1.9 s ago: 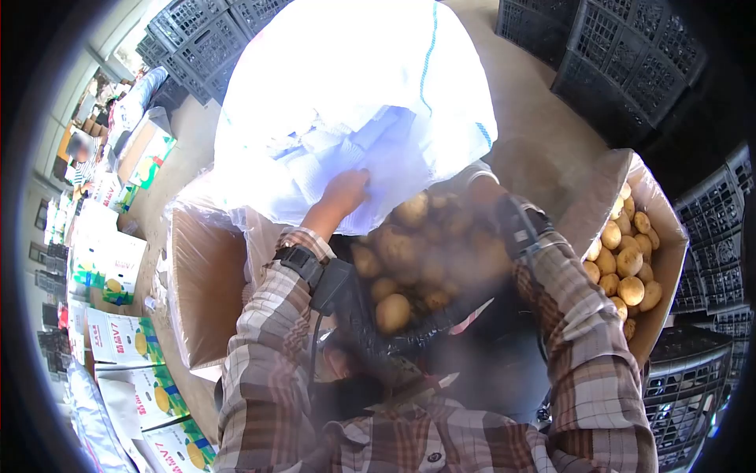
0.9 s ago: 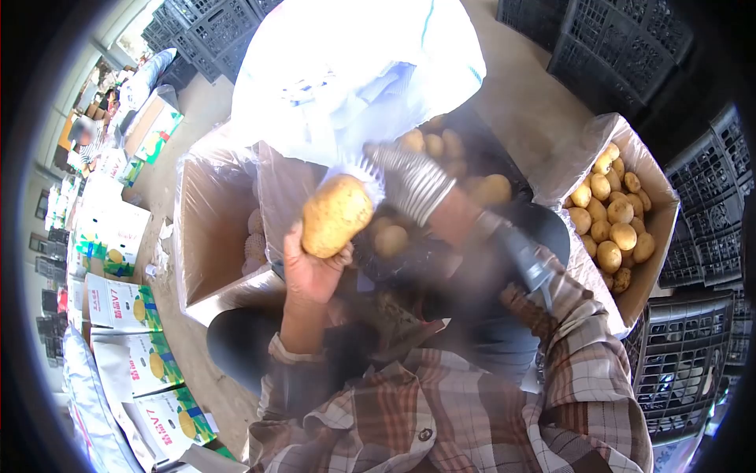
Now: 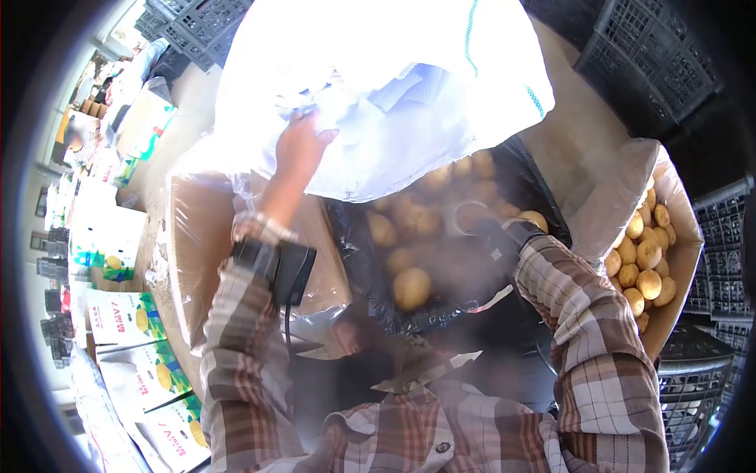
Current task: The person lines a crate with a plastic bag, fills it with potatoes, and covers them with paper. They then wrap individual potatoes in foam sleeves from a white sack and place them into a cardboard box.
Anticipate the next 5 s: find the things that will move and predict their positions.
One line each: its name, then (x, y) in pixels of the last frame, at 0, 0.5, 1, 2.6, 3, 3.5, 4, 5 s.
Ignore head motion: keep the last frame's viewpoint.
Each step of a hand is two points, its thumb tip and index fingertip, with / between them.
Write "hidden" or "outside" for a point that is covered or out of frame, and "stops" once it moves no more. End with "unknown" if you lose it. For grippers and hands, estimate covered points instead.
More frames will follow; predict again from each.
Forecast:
yellow potato: hidden hidden hidden (202, 259) (251, 254) stops
white foam net sleeve: hidden hidden (414, 217) (208, 251) (250, 249) stops
yellow potato: hidden hidden hidden hidden hidden hidden (397, 173) (192, 242)
left hand: (326, 132)/(315, 115) (292, 143)/(285, 136) (404, 233)/(406, 219) (201, 286)/(186, 259) (365, 134)/(361, 126) (325, 124)/(320, 121) (372, 231)/(383, 204) (194, 264)/(179, 244)
right hand: (487, 241)/(486, 224) (518, 189)/(512, 164) (540, 246)/(521, 220) (448, 277)/(433, 254) (483, 259)/(487, 239) (477, 246)/(466, 219) (396, 224)/(394, 168) (446, 242)/(435, 223)

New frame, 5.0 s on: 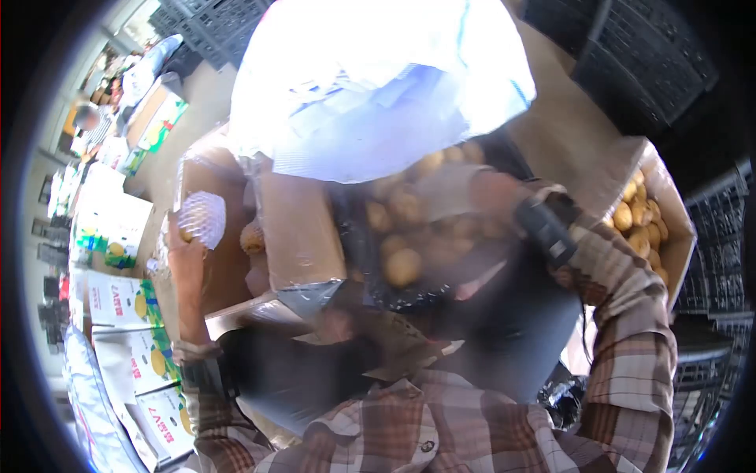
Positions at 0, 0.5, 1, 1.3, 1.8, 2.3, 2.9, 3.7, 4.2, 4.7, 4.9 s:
yellow potato: (198, 222) (220, 244) (241, 264) stops
white foam net sleeve: (203, 218) (222, 241) (241, 264) stops
large potato with dark patches: hidden hidden hidden hidden (385, 195) (367, 255) (249, 254) (261, 257) (267, 259) stops
white foam net sleeve: hidden (331, 173) (353, 177) (342, 184) (320, 197) (385, 238) (248, 238) hidden hidden (254, 290) (254, 290)
large oblong potato: hidden hidden hidden hidden hidden hidden hidden hidden (382, 189) (348, 266) (317, 268)
white foam net sleeve: hidden hidden hidden hidden hidden hidden hidden hidden (324, 160) (389, 240) (336, 221)
left hand: (201, 234)/(189, 215) (312, 173)/(297, 170) (335, 182)/(327, 180) (322, 171)/(319, 171) (312, 213)/(314, 202) (294, 281)/(347, 264) (248, 268)/(221, 245) (318, 113)/(303, 120) (326, 192)/(320, 167) (304, 266)/(350, 249) (280, 271)/(301, 243)
right hand: (434, 217)/(425, 202) (490, 203)/(475, 182) (507, 190)/(499, 185) (390, 202)/(401, 188) (375, 177)/(369, 177) (362, 261)/(346, 244) (309, 301)/(310, 282) (365, 165)/(370, 136) (379, 148)/(373, 168) (350, 244)/(343, 227) (351, 194)/(341, 198)

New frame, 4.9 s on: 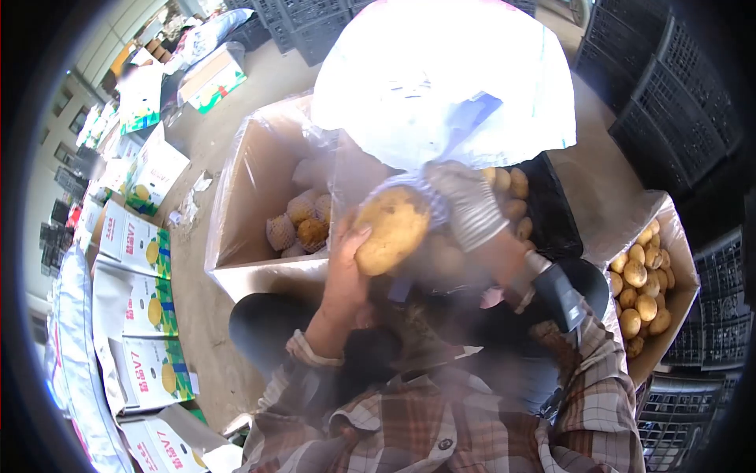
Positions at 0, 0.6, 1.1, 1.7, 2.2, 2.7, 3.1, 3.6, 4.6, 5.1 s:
large oblong potato: (391, 229) (293, 143) hidden hidden hidden hidden hidden hidden hidden hidden
white foam net sleeve: (418, 193) (296, 135) hidden hidden hidden hidden hidden hidden hidden hidden
round yellow potato: (447, 262) (447, 262) (449, 269) (457, 186) (411, 184) (352, 194) (295, 155) hidden hidden hidden
white foam net sleeve: hidden hidden hidden hidden hidden (370, 187) (294, 149) hidden hidden hidden
large speckled potato: hidden hidden hidden hidden hidden hidden hidden hidden (544, 217) (524, 189)
left hand: (359, 222)/(379, 206) (288, 131)/(281, 118) (432, 116)/(425, 107) (395, 156)/(394, 156) (395, 185)/(411, 170) (367, 204)/(349, 172) (298, 144)/(288, 131) (462, 105)/(451, 96) (465, 96)/(457, 99) (401, 110)/(399, 107)
right hand: (436, 175)/(423, 177) (470, 219)/(467, 215) (436, 269)/(443, 261) (447, 176)/(448, 178) (455, 169)/(437, 162) (390, 230)/(386, 220) (467, 184)/(472, 178) (469, 163)/(474, 158) (533, 202)/(541, 191) (525, 172)/(530, 163)

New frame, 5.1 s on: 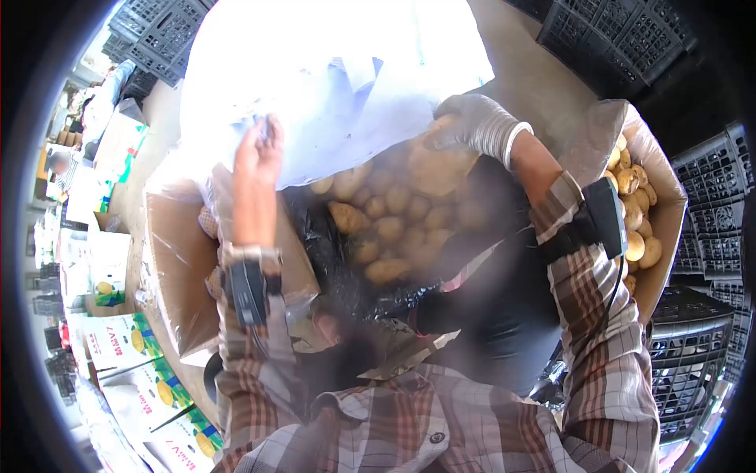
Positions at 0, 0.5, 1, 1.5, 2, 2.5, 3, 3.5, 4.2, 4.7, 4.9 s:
white woven sack: (331, 80) (331, 80) (331, 80) (308, 79) (326, 65) (339, 90) (311, 61) stops
large speckled potato: (439, 160) (329, 247) (239, 277) (229, 261) hidden hidden hidden hidden hidden hidden hidden
white foam net sleeve: (260, 128) (373, 209) (226, 296) (225, 257) hidden hidden hidden hidden hidden hidden hidden
long yellow potato: hidden hidden hidden hidden hidden hidden hidden hidden (297, 309) (217, 281) hidden
white foam net sleeve: hidden hidden hidden hidden hidden hidden (238, 205) (221, 207) (289, 263) (221, 271) hidden
left hand: (266, 122)/(264, 119) (275, 254)/(330, 231) (222, 304)/(223, 278) (239, 257)/(249, 255) (298, 131)/(298, 126) (317, 106)/(326, 90) (224, 194)/(220, 182) (211, 220)/(212, 213) (254, 326)/(282, 295) (214, 292)/(203, 275) (227, 239)/(225, 222)
right hand: (432, 141)/(439, 123) (363, 214)/(356, 212) (251, 351)/(251, 337) (334, 136)/(339, 131) (367, 145)/(378, 144) (414, 162)/(418, 152) (378, 184)/(379, 171) (345, 187)/(346, 178) (307, 255)/(299, 247) (279, 262)/(283, 244) (359, 186)/(361, 179)

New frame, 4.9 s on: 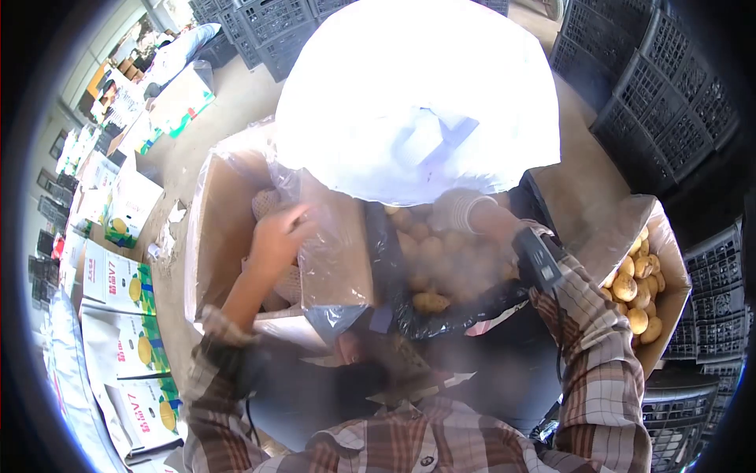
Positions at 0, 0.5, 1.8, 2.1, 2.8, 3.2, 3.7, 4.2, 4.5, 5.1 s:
yellow potato: hidden hidden (345, 300) (322, 274) hidden hidden hidden hidden hidden hidden
white foam net sleeve: hidden hidden (381, 280) (312, 288) hidden hidden hidden hidden hidden hidden
left hand: (311, 224)/(311, 209) (409, 143)/(406, 139) (317, 309)/(338, 284) (320, 295)/(294, 262) (445, 267)/(449, 245) (471, 247)/(446, 241) (460, 246)/(439, 231) (459, 256)/(466, 245) (474, 236)/(469, 243) (477, 236)/(467, 232)
right hand: (429, 221)/(429, 216) (426, 229)/(421, 223) (405, 253)/(392, 251) (319, 355)/(315, 341) (474, 230)/(471, 224) (507, 205)/(503, 197) (662, 254)/(667, 246) (459, 245)/(455, 249) (478, 231)/(473, 249) (483, 215)/(467, 240)

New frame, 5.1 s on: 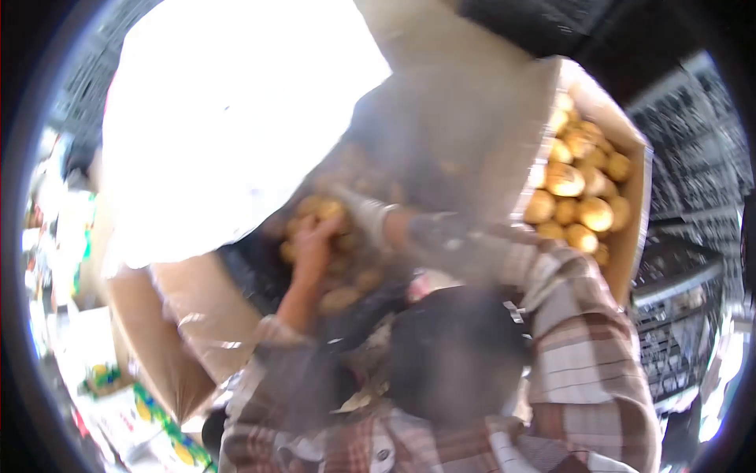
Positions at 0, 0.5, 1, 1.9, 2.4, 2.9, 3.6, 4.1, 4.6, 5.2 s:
handful of yellow potatoes: (320, 214) (623, 155) hidden hidden hidden hidden hidden hidden hidden hidden
small round potato: hidden hidden hidden hidden (334, 206) (594, 308) hidden hidden hidden hidden
left hand: (337, 216)/(332, 212) (623, 189)/(611, 121) (321, 229)/(314, 217) (331, 205)/(341, 194) (332, 173)/(346, 183) (563, 245)/(548, 209) (349, 223)/(345, 213) (350, 220)/(343, 213) (297, 180)/(324, 182) (482, 106)/(473, 74)
right hand: (337, 185)/(346, 213) (580, 177)/(594, 153) (407, 183)/(393, 172) (353, 182)/(354, 173) (350, 172)/(337, 159) (651, 193)/(649, 177) (381, 222)/(370, 221) (382, 216)/(369, 216) (341, 222)/(341, 209) (457, 272)/(430, 216)

